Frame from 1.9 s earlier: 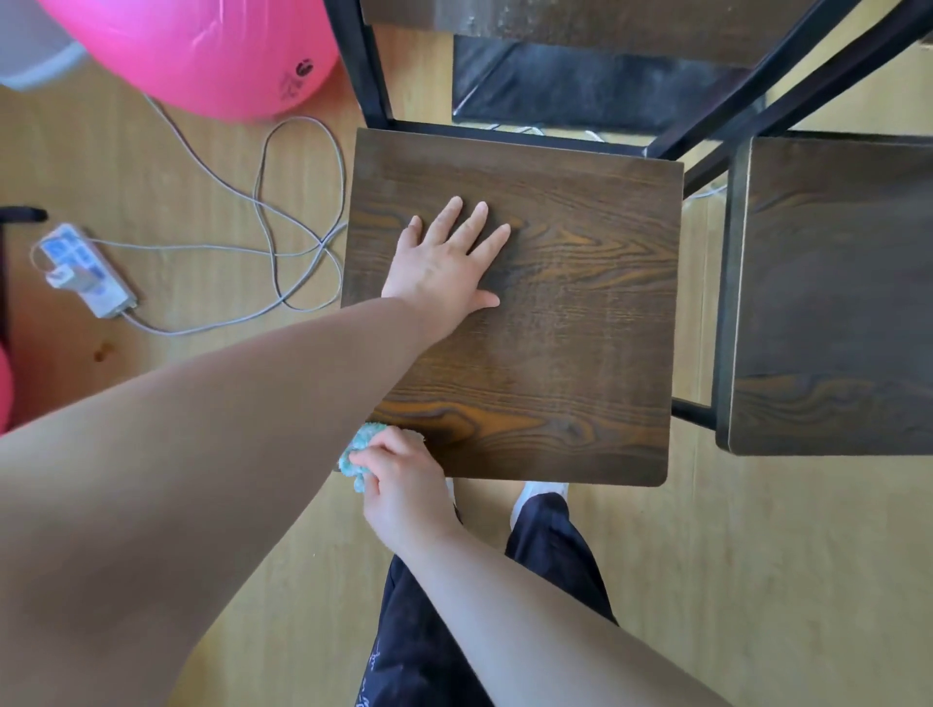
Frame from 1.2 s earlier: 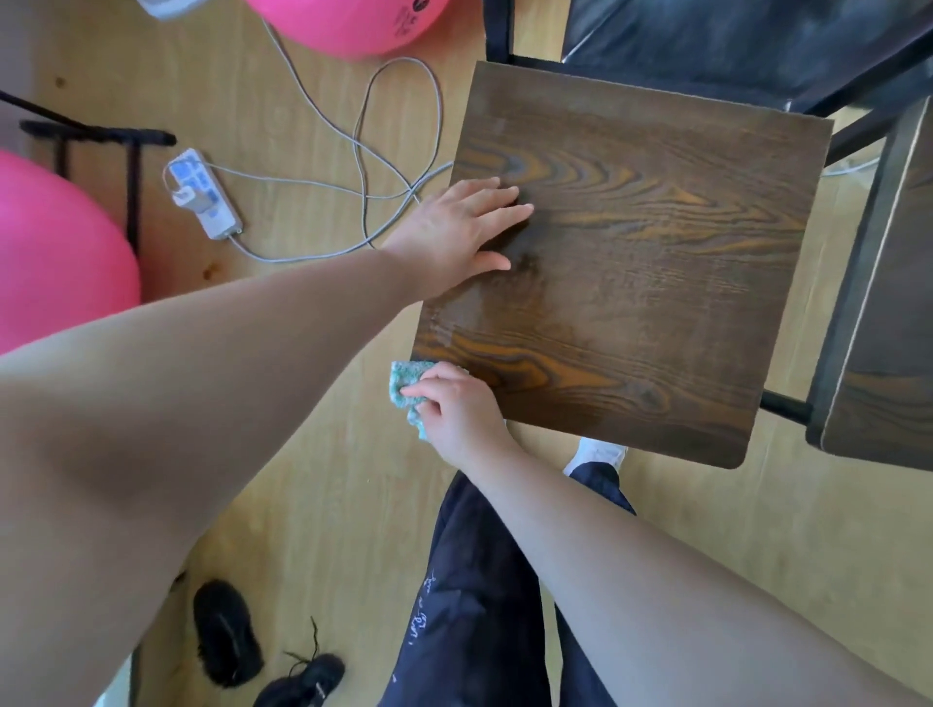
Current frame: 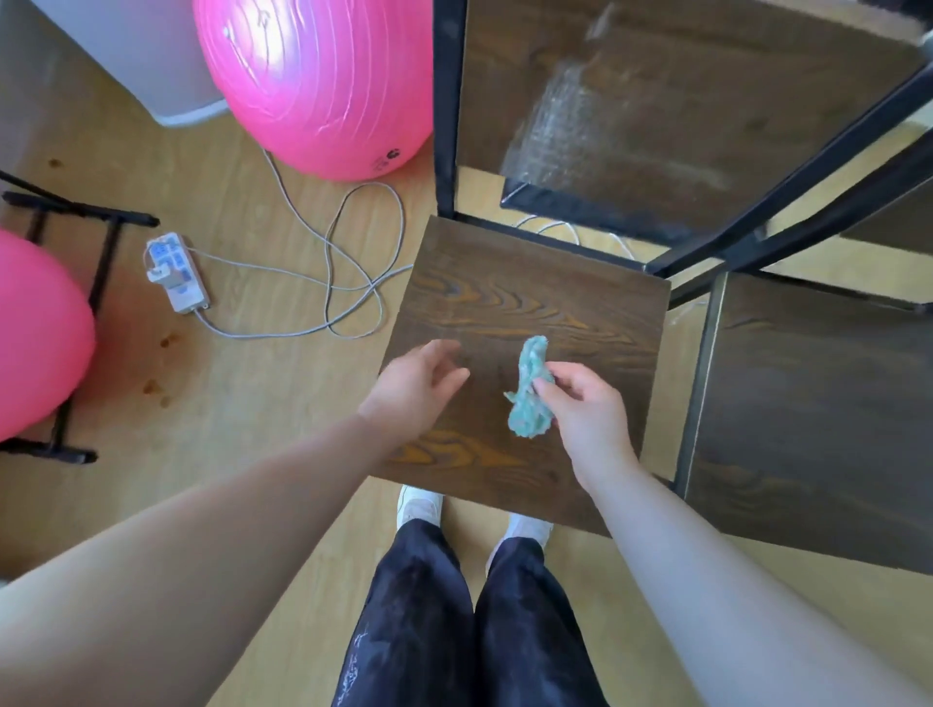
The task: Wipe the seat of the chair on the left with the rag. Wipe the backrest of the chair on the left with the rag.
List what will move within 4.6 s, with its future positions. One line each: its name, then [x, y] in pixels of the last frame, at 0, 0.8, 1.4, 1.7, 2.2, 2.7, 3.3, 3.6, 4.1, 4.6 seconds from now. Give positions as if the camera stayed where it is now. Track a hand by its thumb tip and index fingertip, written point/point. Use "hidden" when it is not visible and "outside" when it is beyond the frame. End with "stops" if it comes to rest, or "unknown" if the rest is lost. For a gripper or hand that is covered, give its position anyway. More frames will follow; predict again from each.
small teal and white rag: [531, 388] [621, 337] [626, 355] [611, 346] [619, 357] [626, 350] [780, 249] outside outside outside
left hand: [466, 369]/[458, 343] [561, 324]/[571, 322] [614, 317]/[618, 333] [594, 319]/[603, 328] [599, 326]/[609, 329] [596, 329]/[600, 327] [471, 297]/[477, 277] [423, 327]/[440, 279] [408, 348]/[438, 297] [400, 348]/[429, 311]
right hand: [539, 377]/[541, 362] [659, 335]/[654, 320] [654, 325]/[627, 322] [641, 335]/[642, 311] [637, 346]/[603, 340] [644, 340]/[633, 328] [820, 232]/[840, 222] outside outside outside

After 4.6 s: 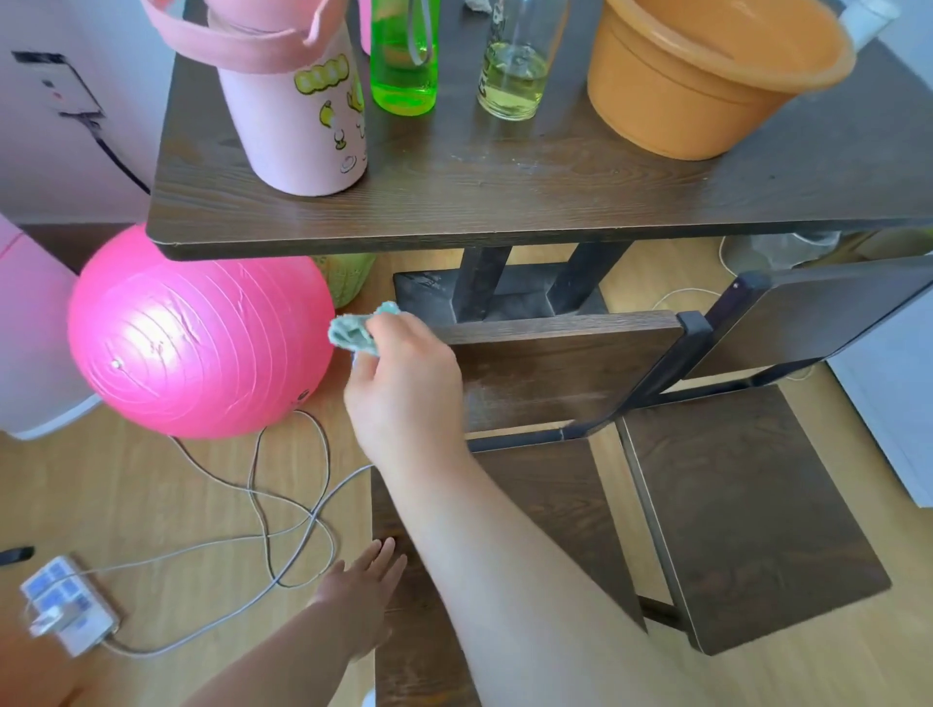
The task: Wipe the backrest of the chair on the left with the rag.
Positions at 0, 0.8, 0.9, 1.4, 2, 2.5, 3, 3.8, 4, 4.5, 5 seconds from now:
small teal and white rag: [363, 329] [657, 319] [581, 326] [367, 347] [708, 327] [523, 347] [372, 389] [383, 457] [382, 467] [505, 445] [481, 342]
left hand: [390, 616]/[402, 556] [403, 623]/[406, 552] [403, 618]/[403, 548] [411, 609]/[401, 546] [427, 553]/[408, 504] [422, 569]/[406, 517] [421, 582]/[405, 525] [421, 587]/[404, 524] [418, 590]/[404, 524] [438, 584]/[407, 508] [441, 575]/[419, 498]
right hand: [374, 353]/[374, 352] [654, 310]/[666, 293] [585, 316]/[592, 298] [384, 339]/[377, 345] [705, 305]/[701, 316] [527, 362]/[524, 331] [385, 402]/[371, 380] [401, 473]/[384, 459] [399, 480]/[380, 464] [525, 451]/[498, 427] [518, 371]/[501, 343]

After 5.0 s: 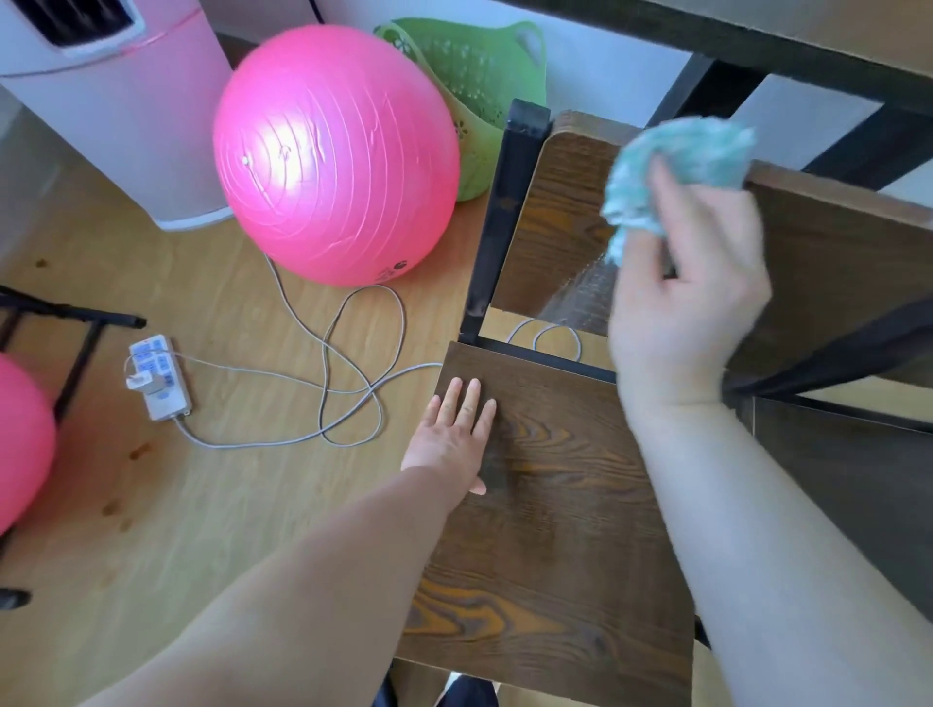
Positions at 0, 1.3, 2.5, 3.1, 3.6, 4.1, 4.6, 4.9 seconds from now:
small teal and white rag: [671, 178] [552, 194] [502, 278] [503, 346] [653, 347] [679, 162] [554, 322] [558, 357]
right hand: [706, 235]/[701, 186] [545, 198]/[524, 191] [497, 291]/[482, 285] [525, 352]/[513, 339] [689, 340]/[684, 312] [671, 211]/[664, 172] [561, 346]/[550, 323] [569, 371]/[552, 343]

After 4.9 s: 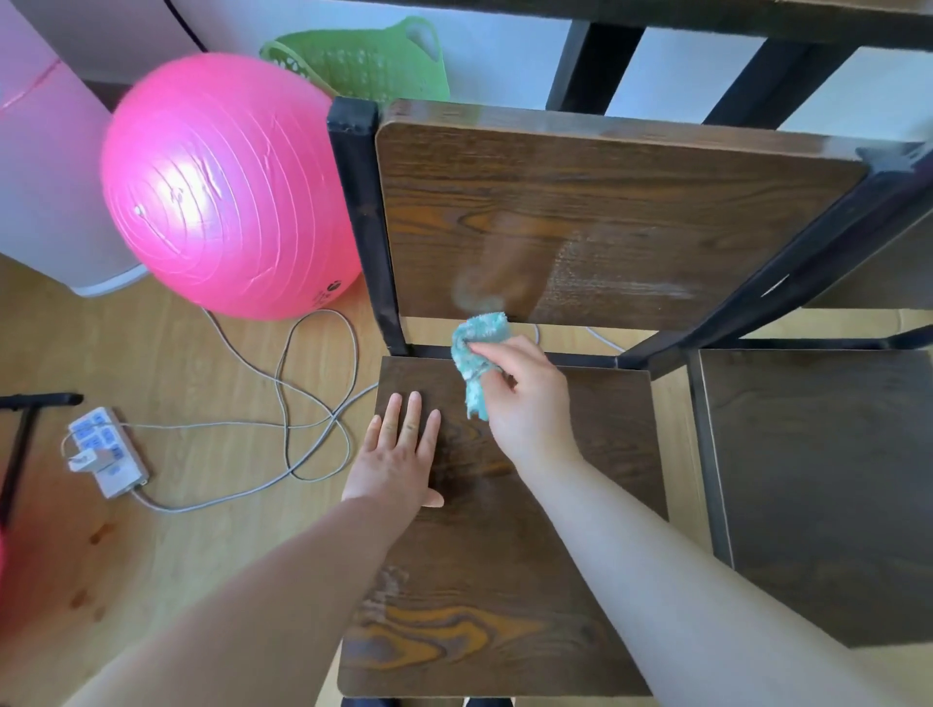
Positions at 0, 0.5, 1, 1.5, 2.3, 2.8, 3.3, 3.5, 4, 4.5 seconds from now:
small teal and white rag: [480, 354] [782, 232] [660, 190] [551, 294] [742, 175] [620, 292] [633, 365] [782, 236] [733, 225] [698, 264]
left hand: [443, 487]/[431, 405] [443, 489]/[430, 404] [445, 487]/[431, 405] [442, 487]/[430, 405] [447, 486]/[431, 405] [445, 487]/[430, 405] [444, 486]/[428, 405] [445, 485]/[429, 405] [447, 488]/[433, 404] [480, 436]/[484, 360]
right hand: [494, 365]/[471, 340] [794, 255]/[810, 188] [635, 191]/[677, 192] [548, 295]/[546, 309] [751, 184]/[744, 200] [625, 291]/[621, 318] [638, 373]/[647, 382] [794, 253]/[798, 270] [733, 227]/[745, 239] [710, 267]/[707, 286]

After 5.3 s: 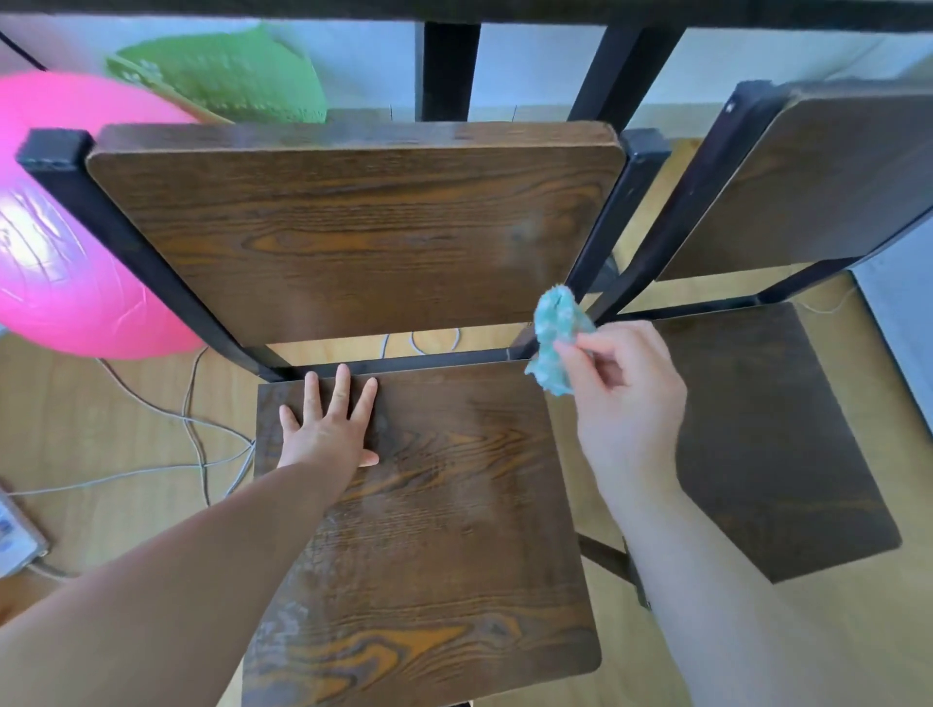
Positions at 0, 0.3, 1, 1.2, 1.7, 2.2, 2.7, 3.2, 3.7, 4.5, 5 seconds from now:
small teal and white rag: [558, 337] [625, 149] [545, 328] [520, 348] [514, 360] [666, 144] [583, 275] [528, 352] [484, 350] [502, 343] [484, 346]
right hand: [566, 342]/[580, 346] [641, 165]/[651, 169] [544, 335]/[552, 342] [517, 360]/[523, 354] [518, 371]/[515, 370] [686, 158]/[690, 149] [582, 291]/[585, 304] [516, 359]/[518, 356] [491, 372]/[486, 374] [514, 377]/[510, 342] [488, 366]/[492, 354]

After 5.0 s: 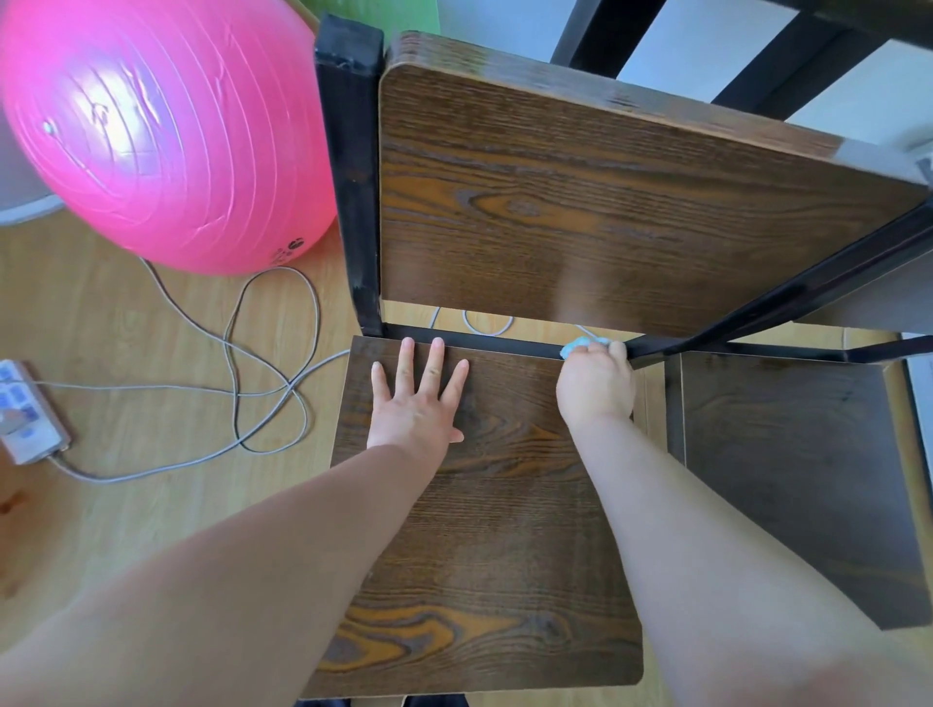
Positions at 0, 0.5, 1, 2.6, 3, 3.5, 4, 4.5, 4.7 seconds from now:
small teal and white rag: [583, 346] [545, 347] [497, 345] [379, 349] [364, 344] [367, 339] stops
left hand: [457, 421]/[459, 352] [456, 423]/[459, 352] [431, 447]/[415, 369] [426, 463]/[406, 385] [417, 452]/[405, 384] [419, 453]/[406, 383] [429, 482]/[403, 384] [400, 488]/[377, 398] [401, 487]/[377, 398]
right hand: [585, 367]/[587, 355] [563, 350]/[542, 345] [505, 340]/[497, 343] [389, 348]/[380, 328] [369, 348]/[385, 324] [370, 343]/[379, 336] [381, 331]/[383, 330] [378, 345]/[382, 330] [381, 337]/[387, 320]

